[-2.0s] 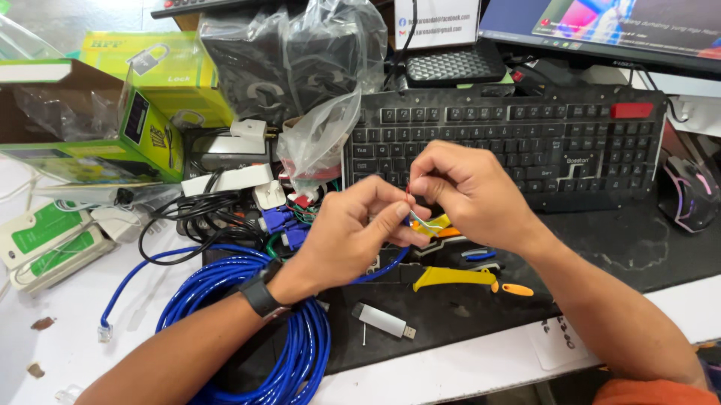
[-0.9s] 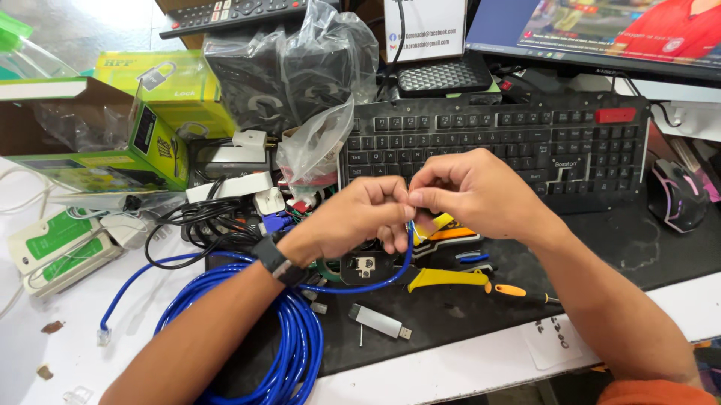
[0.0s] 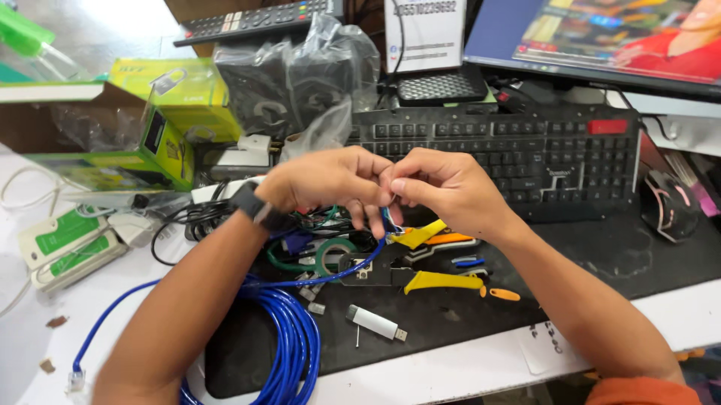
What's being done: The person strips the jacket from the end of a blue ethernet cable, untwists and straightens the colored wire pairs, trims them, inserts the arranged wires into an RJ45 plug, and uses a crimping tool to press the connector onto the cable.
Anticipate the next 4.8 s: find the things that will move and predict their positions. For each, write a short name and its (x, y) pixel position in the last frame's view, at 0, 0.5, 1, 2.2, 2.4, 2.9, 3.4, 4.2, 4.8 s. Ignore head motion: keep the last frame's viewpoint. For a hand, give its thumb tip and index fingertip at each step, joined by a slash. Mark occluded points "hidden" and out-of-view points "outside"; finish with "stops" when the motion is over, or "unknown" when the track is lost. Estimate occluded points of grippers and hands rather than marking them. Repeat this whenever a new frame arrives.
blue ethernet cable: (288, 313) (277, 315) (294, 307) (285, 299) stops
left hand: (388, 197)/(392, 202) (390, 182)/(385, 190) (380, 165)/(381, 172) (367, 198)/(377, 202) (369, 194)/(377, 198) (368, 199)/(376, 197) (371, 202)/(381, 199) (372, 203)/(379, 205) (358, 188)/(370, 188)
right hand: (400, 185)/(392, 186) (400, 174)/(395, 176) (389, 154)/(383, 156) (382, 185)/(377, 184) (379, 197)/(379, 179) (382, 187)/(402, 167) (392, 181)/(425, 166) (386, 185)/(409, 173) (388, 202)/(387, 204)

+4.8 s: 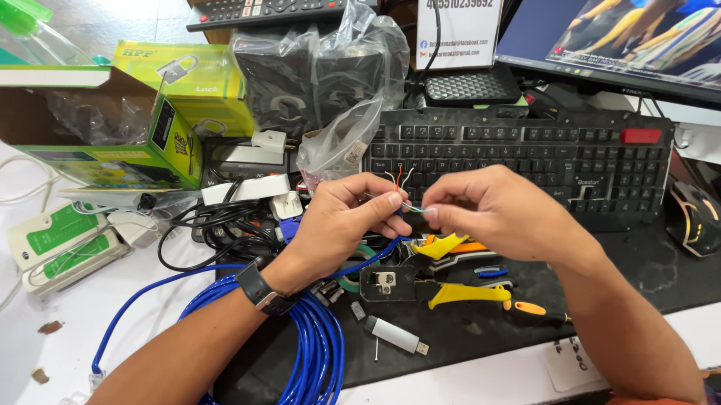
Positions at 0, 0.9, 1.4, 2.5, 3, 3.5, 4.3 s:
left hand: (393, 198)/(404, 198) (395, 201)/(407, 201) (397, 204)/(408, 204) (393, 201)/(405, 205) (406, 214)/(413, 211) (403, 213)/(410, 211) (411, 225)/(416, 223)
right hand: (428, 215)/(423, 216) (426, 228)/(432, 213) (433, 213)/(433, 209) (427, 207)/(431, 202) (429, 189)/(430, 199) (429, 233)/(434, 219) (429, 236)/(429, 233)

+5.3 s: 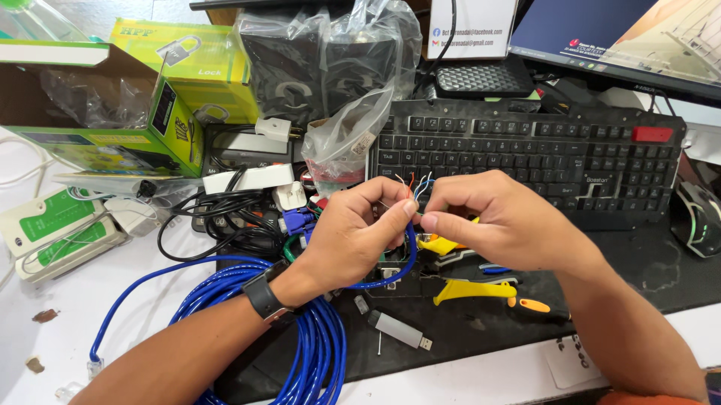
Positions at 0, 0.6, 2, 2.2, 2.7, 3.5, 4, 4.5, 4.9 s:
left hand: (411, 207)/(415, 208) (412, 200)/(413, 197) (398, 184)/(404, 193) (370, 167)/(383, 171) (399, 193)/(406, 198) (425, 229)/(416, 236) (411, 228)/(429, 221) (405, 201)/(410, 193) (420, 211)/(420, 200)
right hand: (427, 222)/(438, 231) (434, 184)/(433, 204) (426, 205)/(429, 200) (446, 160)/(445, 167) (421, 203)/(413, 176) (418, 220)/(415, 213) (434, 199)/(430, 203) (435, 212)/(439, 208) (433, 207)/(437, 201)

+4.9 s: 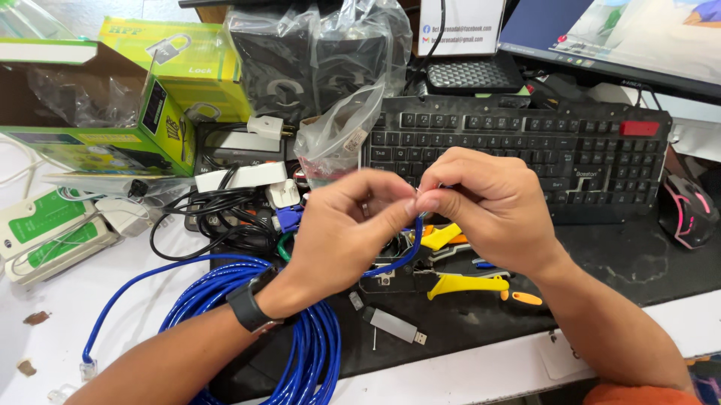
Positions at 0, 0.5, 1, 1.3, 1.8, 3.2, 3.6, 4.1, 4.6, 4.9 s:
left hand: (410, 205)/(411, 194) (428, 228)/(426, 212) (419, 230)/(416, 221) (421, 255)/(424, 244) (413, 225)/(410, 214) (400, 208)/(391, 212) (404, 220)/(404, 211) (396, 194)/(398, 191) (400, 195)/(404, 197) (400, 197)/(399, 200)
right hand: (423, 200)/(427, 194) (419, 210)/(427, 199) (444, 180)/(429, 191) (417, 221)/(393, 227) (430, 201)/(413, 205) (422, 189)/(417, 193) (410, 205)/(399, 230) (422, 178)/(413, 190) (426, 203)/(419, 218) (432, 190)/(435, 200)

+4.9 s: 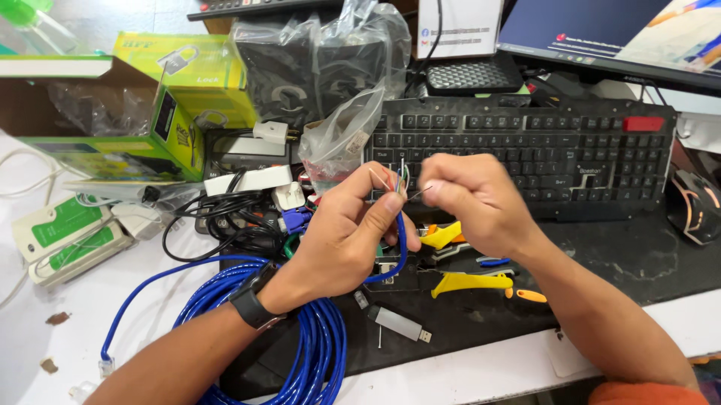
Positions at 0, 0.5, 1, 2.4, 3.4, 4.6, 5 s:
blue ethernet cable: (320, 315) (321, 316) (323, 327) (318, 324) (329, 327) (335, 345) (329, 329)
left hand: (399, 196)/(399, 199) (398, 198)/(398, 202) (405, 208)/(403, 211) (411, 208)/(410, 207) (417, 222)/(419, 220) (421, 234)/(404, 226) (414, 213)/(411, 214)
right hand: (431, 189)/(434, 199) (417, 207)/(423, 221) (427, 206)/(433, 234) (401, 207)/(400, 196) (421, 187)/(423, 207) (422, 211)/(434, 228) (418, 185)/(425, 201)

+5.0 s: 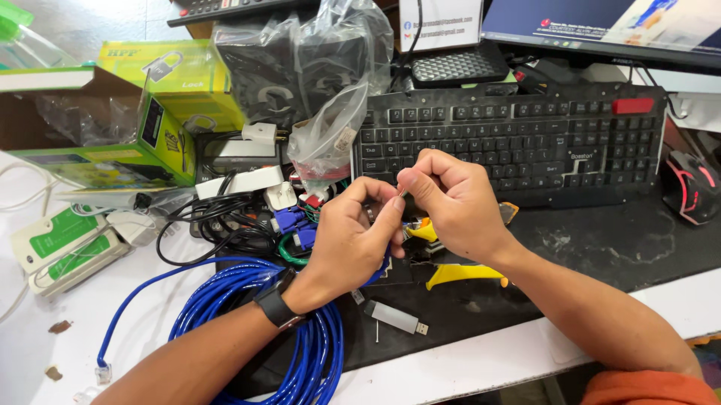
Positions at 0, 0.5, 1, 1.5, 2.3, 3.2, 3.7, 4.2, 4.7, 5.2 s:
right hand: (403, 176)/(412, 192) (426, 175)/(398, 185) (407, 194)/(402, 192) (409, 197)/(405, 195) (409, 194)/(406, 198) (402, 208)/(387, 187) (405, 200)/(398, 199) (403, 193)/(397, 197) (402, 196)/(399, 200) (402, 207)/(406, 206)

